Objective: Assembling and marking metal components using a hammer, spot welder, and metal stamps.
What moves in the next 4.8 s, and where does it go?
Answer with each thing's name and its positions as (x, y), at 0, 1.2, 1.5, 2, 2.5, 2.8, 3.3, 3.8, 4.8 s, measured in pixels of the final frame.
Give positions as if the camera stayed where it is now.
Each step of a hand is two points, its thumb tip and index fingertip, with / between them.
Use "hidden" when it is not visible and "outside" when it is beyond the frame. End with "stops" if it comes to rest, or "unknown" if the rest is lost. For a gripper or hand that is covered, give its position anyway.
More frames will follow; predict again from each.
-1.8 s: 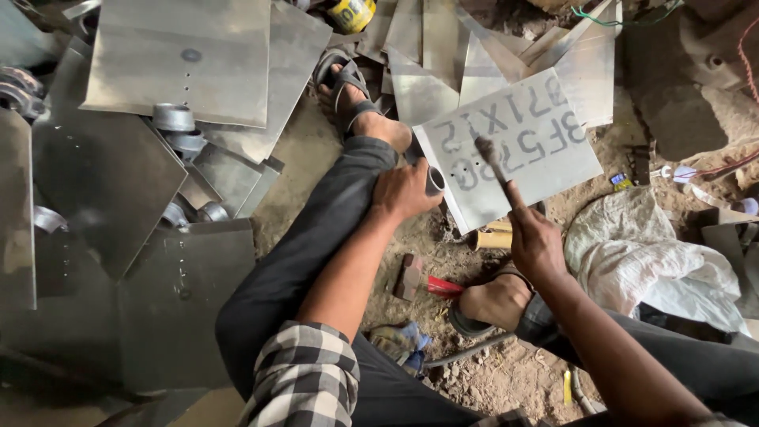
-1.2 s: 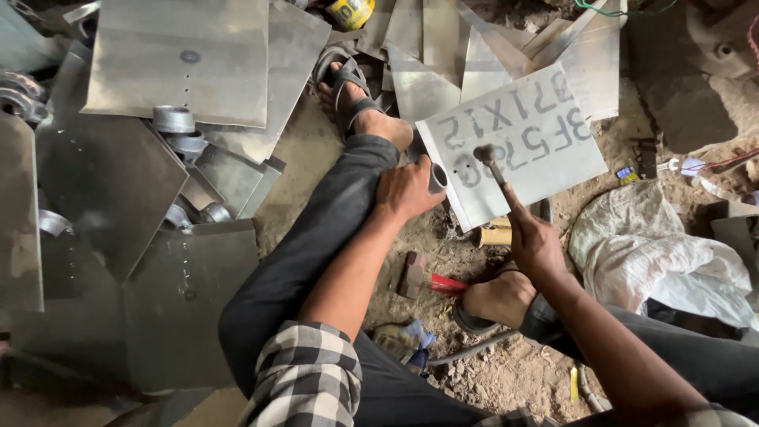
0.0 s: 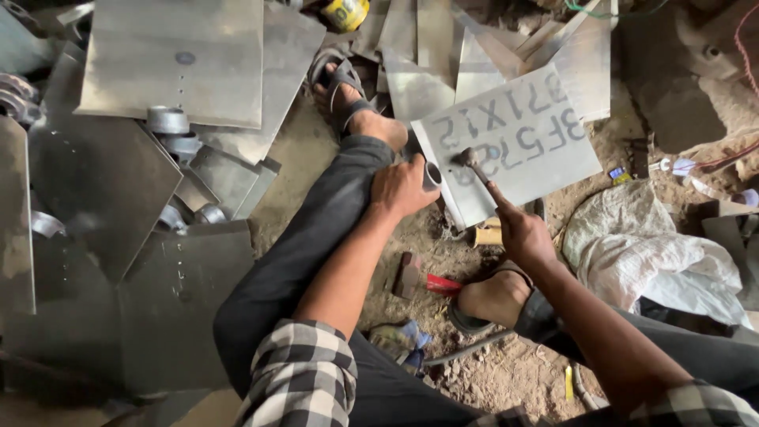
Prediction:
small metal-handled hammer: (485, 180) (483, 175) (479, 176) (478, 177) (476, 180) (496, 166) (507, 165) (498, 168) (494, 167)
right hand: (504, 211)/(496, 183) (497, 211)/(491, 179) (497, 209)/(489, 178) (496, 212)/(487, 182) (495, 212)/(486, 182) (507, 206)/(502, 174) (517, 207)/(514, 178) (508, 207)/(503, 177) (506, 208)/(501, 178)

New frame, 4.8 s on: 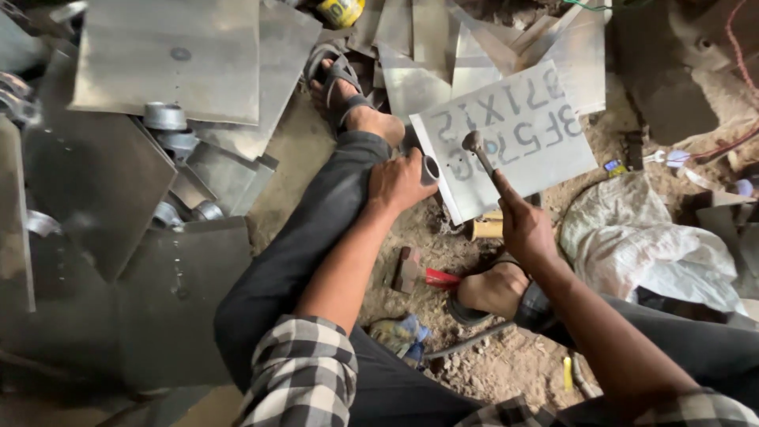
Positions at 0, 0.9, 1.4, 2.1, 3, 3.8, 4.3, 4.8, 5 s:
lettered metal plate with pipe socket: (503, 140) (494, 154) (493, 149) (485, 150) (482, 144) (482, 144) (487, 140) (477, 132) (474, 130)
small metal-handled hammer: (489, 168) (503, 193) (498, 276) (462, 314) stops
flat dark metal scraper: hidden hidden (530, 218) (530, 218) (522, 211) (528, 222) (534, 228) (478, 194) (476, 195)
left hand: (436, 185)/(414, 167) (431, 181)/(410, 161) (426, 180)/(404, 160) (419, 183)/(396, 163) (407, 209)/(386, 196) (400, 201)/(386, 169) (417, 184)/(406, 146) (422, 184)/(404, 155) (424, 186)/(406, 157)
right hand: (501, 209)/(495, 179) (522, 225)/(546, 181) (524, 283)/(527, 277) (479, 310)/(479, 310) (528, 231)/(530, 226) (535, 220)/(540, 215) (540, 253)/(527, 227) (495, 215)/(484, 193) (485, 212)/(484, 185)

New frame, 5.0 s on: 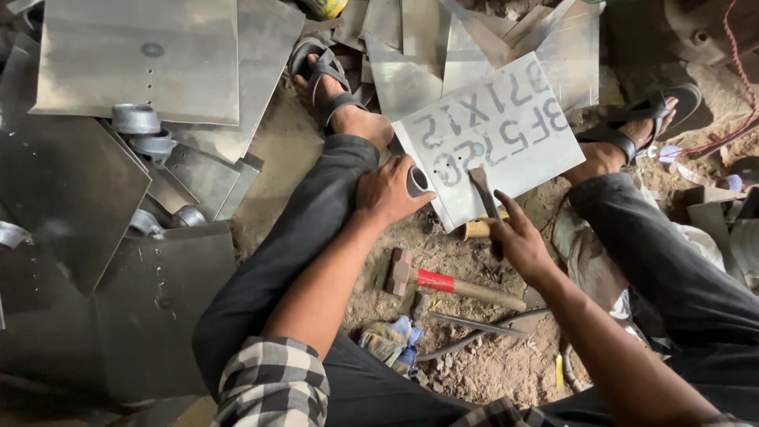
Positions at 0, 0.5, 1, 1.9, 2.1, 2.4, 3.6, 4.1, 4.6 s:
flat dark metal scraper: (489, 206) (485, 163) (486, 184) (509, 209) (485, 174) (507, 186) (486, 153) (501, 129) (488, 114)
left hand: (432, 196)/(412, 166) (429, 192)/(410, 167) (425, 192)/(409, 165) (425, 183)/(405, 167) stops
right hand: (497, 225)/(496, 194) (492, 185)/(480, 155) (493, 199)/(481, 170) (518, 226)/(511, 203) (496, 190)/(490, 172) (514, 198)/(523, 180) (506, 142)/(519, 118) (507, 123)/(529, 87) (493, 112)/(499, 78)

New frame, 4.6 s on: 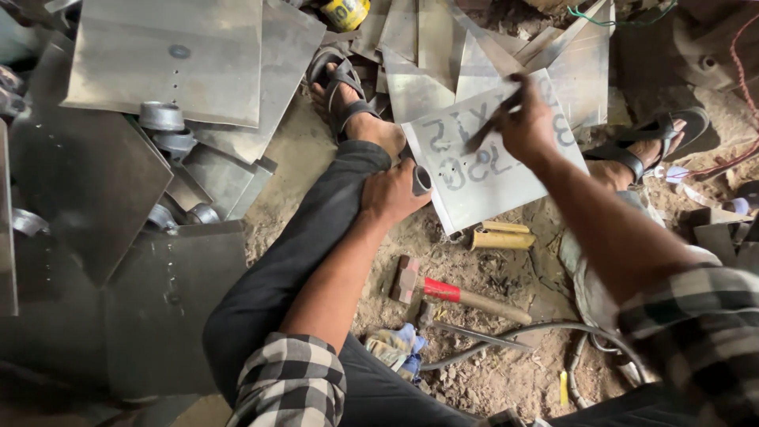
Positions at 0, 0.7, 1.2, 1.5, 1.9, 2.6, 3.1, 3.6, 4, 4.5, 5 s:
flat dark metal scraper: (495, 121) (500, 122) (504, 127) (508, 129) (492, 158) (505, 179) (485, 222) (471, 223) (460, 175) (463, 203) (463, 216)
right hand: (499, 120)/(506, 87) (499, 123)/(511, 85) (502, 131)/(519, 96) (511, 126)/(535, 100) (502, 150)/(526, 130) (514, 183)/(528, 184) (488, 236)/(471, 205) (483, 238)/(461, 206) (469, 189)/(452, 157) (467, 214)/(451, 186) (470, 230)/(452, 196)

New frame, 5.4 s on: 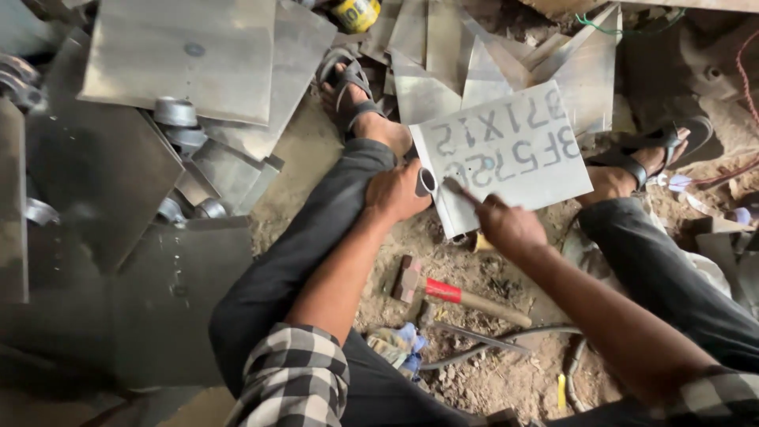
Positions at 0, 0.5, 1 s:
flat dark metal scraper: (471, 199) (492, 184) (484, 187)
right hand: (490, 216)/(465, 180) (498, 203)/(467, 177) (489, 202)/(484, 173)

